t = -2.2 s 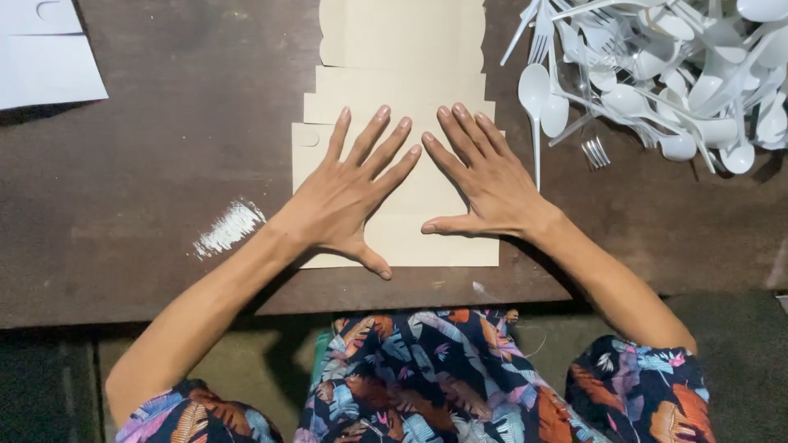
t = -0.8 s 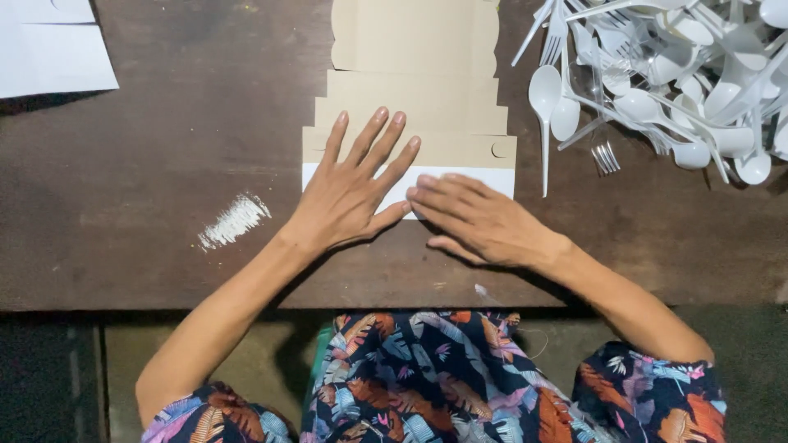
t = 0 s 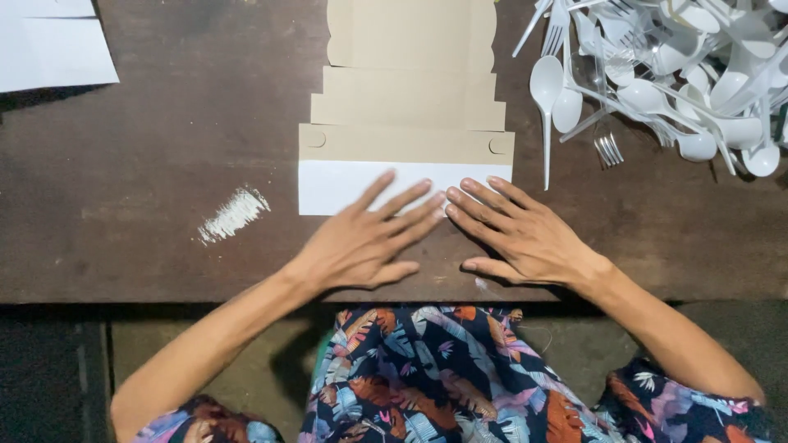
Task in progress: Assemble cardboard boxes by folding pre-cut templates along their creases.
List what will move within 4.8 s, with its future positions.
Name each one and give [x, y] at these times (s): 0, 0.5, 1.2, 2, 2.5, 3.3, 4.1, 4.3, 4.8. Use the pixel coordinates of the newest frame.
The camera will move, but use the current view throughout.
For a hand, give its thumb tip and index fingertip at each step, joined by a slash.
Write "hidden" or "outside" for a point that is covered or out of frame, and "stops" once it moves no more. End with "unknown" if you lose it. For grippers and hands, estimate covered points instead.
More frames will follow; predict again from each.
tan and white cardboard box template: [409, 105] [417, 114] [413, 114] [418, 108] [421, 107] [421, 80] [413, 89] stops
left hand: [421, 267]/[445, 217] [349, 258]/[364, 207] [357, 265]/[363, 206] [340, 260]/[342, 200] [362, 203]/[363, 142] unknown
right hand: [461, 267]/[443, 211] [467, 261]/[452, 206] [482, 274]/[467, 214] [483, 264]/[474, 212] [490, 213]/[491, 163] [511, 61]/[545, 15] [425, 220]/[416, 159] stops

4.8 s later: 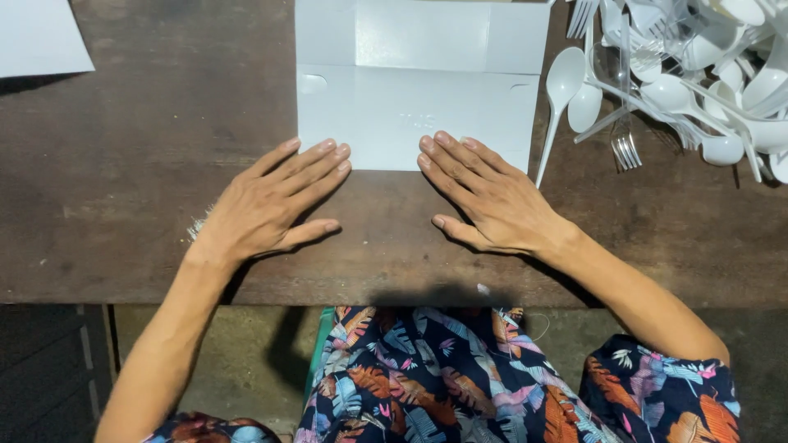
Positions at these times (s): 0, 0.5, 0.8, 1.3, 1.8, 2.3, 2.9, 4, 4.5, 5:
tan and white cardboard box template: [420, 78] [417, 72] [418, 72] [422, 67] [421, 74] [425, 71] [424, 72] [421, 150] [413, 131] [412, 180]
left hand: [340, 224]/[352, 161] [351, 227]/[354, 166] [361, 218]/[351, 165] [398, 233]/[410, 155] [323, 216]/[335, 164] [370, 131]/outside [331, 29]/outside [377, 313]/[392, 224] [368, 251]/[375, 183] [322, 166]/[308, 104]
right hand: [431, 219]/[419, 154] [417, 231]/[403, 168] [492, 227]/[490, 167] [437, 216]/[426, 155] [480, 221]/[470, 165] [494, 102]/[505, 36] [527, 26]/outside outside unknown

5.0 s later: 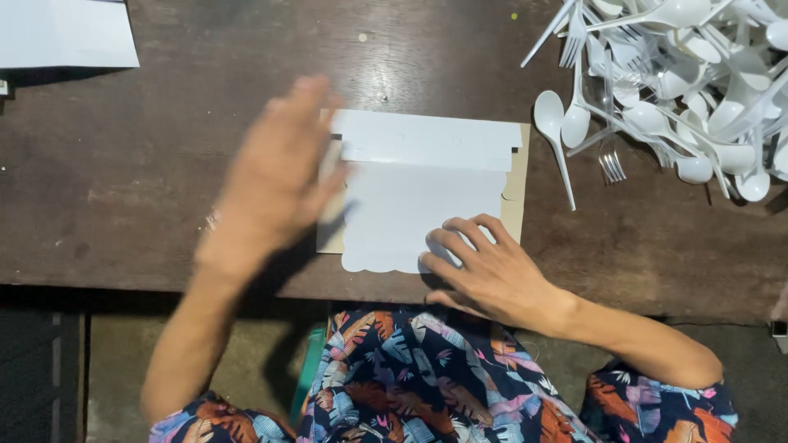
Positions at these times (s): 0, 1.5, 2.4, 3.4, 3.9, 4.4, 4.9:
tan and white cardboard box template: [422, 185] [421, 191] [420, 188] [426, 165] [422, 154] [422, 184] [421, 188]
left hand: [346, 165]/[340, 108] [376, 189]/[356, 117] [384, 233]/[367, 124] [387, 131]/[363, 53] [419, 121]/[416, 57] [415, 163]/[420, 95] [424, 175]/[403, 98]
right hand: [428, 293]/[428, 255] [462, 181]/[465, 124] [463, 183]/[469, 123] [471, 127]/[490, 69] [458, 101]/[460, 67] [399, 167]/[399, 102] [437, 171]/[445, 105]

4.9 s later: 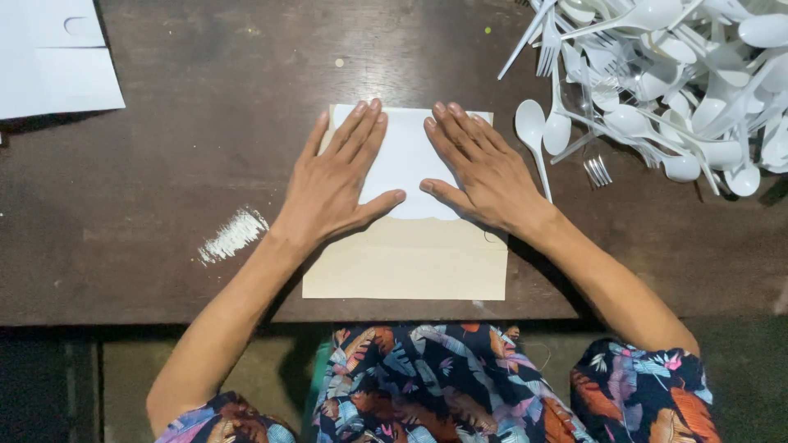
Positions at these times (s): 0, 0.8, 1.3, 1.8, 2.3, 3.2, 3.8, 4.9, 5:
tan and white cardboard box template: [408, 203] [408, 204] [407, 202] [410, 208] [408, 198] [410, 193] [420, 196] [461, 195] [464, 195]
left hand: [408, 191]/[383, 116] [401, 197]/[380, 113] [400, 215]/[377, 113] [397, 216]/[396, 138] [387, 187]/[391, 131] [395, 64]/[392, 40] [396, 105]/[386, 46] [460, 106]/[453, 45] [472, 110]/[468, 51]
right hand: [422, 185]/[427, 120] [424, 186]/[429, 120] [419, 198]/[424, 116] [441, 221]/[436, 140] [453, 188]/[442, 137] [433, 75]/[436, 39] [409, 108]/[418, 52] [492, 94]/[530, 40] [496, 95]/[528, 42]

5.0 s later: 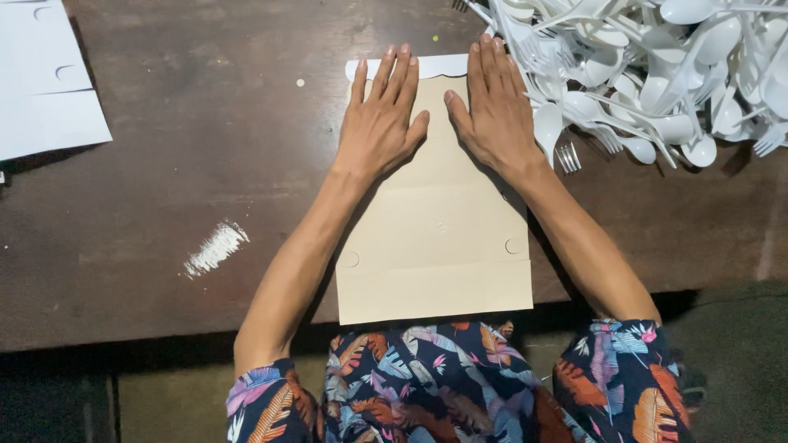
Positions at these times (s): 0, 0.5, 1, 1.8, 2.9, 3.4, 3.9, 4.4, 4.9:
tan and white cardboard box template: [430, 193] [428, 192] [424, 195] [412, 175] [403, 171] stops
left hand: [427, 112]/[416, 60] [412, 124]/[399, 62] [386, 140]/[365, 67] [373, 126]/[305, 49] [350, 71]/[349, 45] [347, 66]/[338, 40] [336, 26]/outside [353, 104]/[324, 36] [347, 22]/outside
right hand: [446, 96]/[470, 46] [404, 112]/[419, 57] [416, 113]/[436, 56] [448, 20]/[448, 20] [372, 65]/[356, 22] [363, 60]/[340, 12] [361, 67]/[349, 25] stops

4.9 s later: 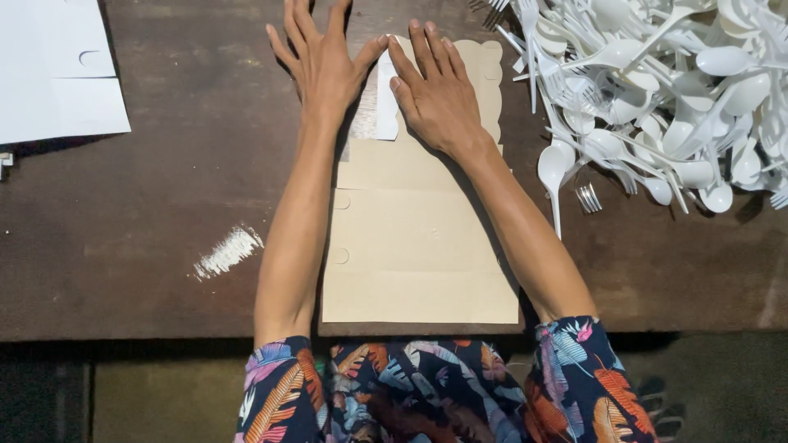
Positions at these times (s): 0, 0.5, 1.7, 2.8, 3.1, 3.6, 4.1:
left hand: [387, 34]/outside [386, 130]/[358, 47] [506, 109]/[461, 52] [467, 89]/[473, 47] stops
right hand: [396, 80]/[391, 36] [395, 77]/[389, 35] [494, 16]/[501, 6] [479, 84]/[489, 42] [476, 124]/[499, 58] [474, 60]/[505, 5] [475, 115]/[505, 44]

